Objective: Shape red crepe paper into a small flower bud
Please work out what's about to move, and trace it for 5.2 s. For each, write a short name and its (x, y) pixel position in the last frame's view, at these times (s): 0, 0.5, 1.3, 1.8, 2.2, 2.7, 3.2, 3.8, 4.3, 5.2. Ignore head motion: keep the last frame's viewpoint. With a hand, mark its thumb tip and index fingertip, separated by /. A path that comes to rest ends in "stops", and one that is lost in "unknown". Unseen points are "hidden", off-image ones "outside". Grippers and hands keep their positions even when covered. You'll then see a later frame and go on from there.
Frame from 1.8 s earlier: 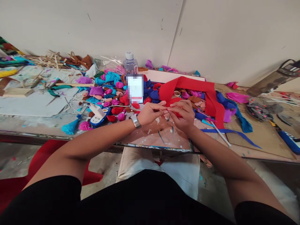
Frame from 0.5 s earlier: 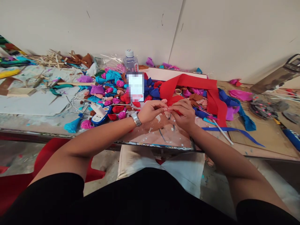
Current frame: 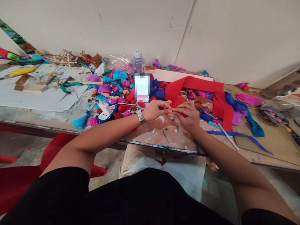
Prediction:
left hand: (174, 113)/(170, 112) (174, 111)/(174, 108) (176, 115)/(177, 111) (175, 115)/(174, 114) (175, 113)/(175, 113) (175, 110)/(174, 111) (175, 111)/(176, 109) (175, 111)/(175, 112) stops
right hand: (172, 112)/(171, 110) (176, 108)/(176, 108) stops

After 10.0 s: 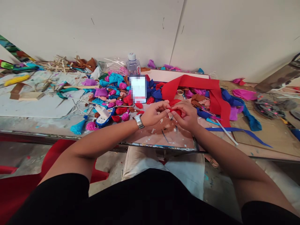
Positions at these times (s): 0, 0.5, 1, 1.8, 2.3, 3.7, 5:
small red crepe paper bud: (177, 112) (177, 110) (174, 107) (176, 110) stops
left hand: (172, 111)/(169, 111) (171, 110)/(172, 108) (169, 106)/(169, 105) (171, 111)/(174, 105) (171, 110)/(174, 108) (173, 112)/(169, 108) (170, 109)/(169, 105)
right hand: (172, 112)/(172, 110) (170, 110)/(173, 109) (168, 106)/(169, 106) (170, 110)/(171, 110) stops

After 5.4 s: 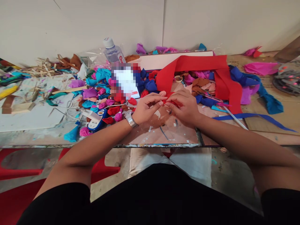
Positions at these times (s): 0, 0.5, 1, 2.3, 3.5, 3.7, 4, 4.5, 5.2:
small red crepe paper bud: (172, 103) (173, 104) (173, 104) (164, 101) stops
left hand: (166, 104)/(167, 99) (167, 107)/(164, 101) (165, 104)/(163, 102) (164, 104)/(163, 94) (164, 107)/(166, 90) (165, 106)/(167, 89) (164, 103)/(164, 98) stops

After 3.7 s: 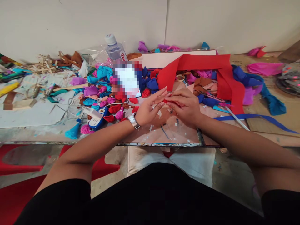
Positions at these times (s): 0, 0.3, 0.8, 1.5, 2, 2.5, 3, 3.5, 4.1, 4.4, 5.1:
left hand: (167, 105)/(169, 88) (166, 102)/(166, 97) (167, 104)/(168, 99) (166, 103)/(167, 99) (165, 102)/(167, 98) (167, 104)/(170, 98) (168, 104)/(168, 100) (166, 101)/(166, 99) (167, 102)/(168, 101) (167, 103)/(169, 103) (169, 104)/(166, 105)

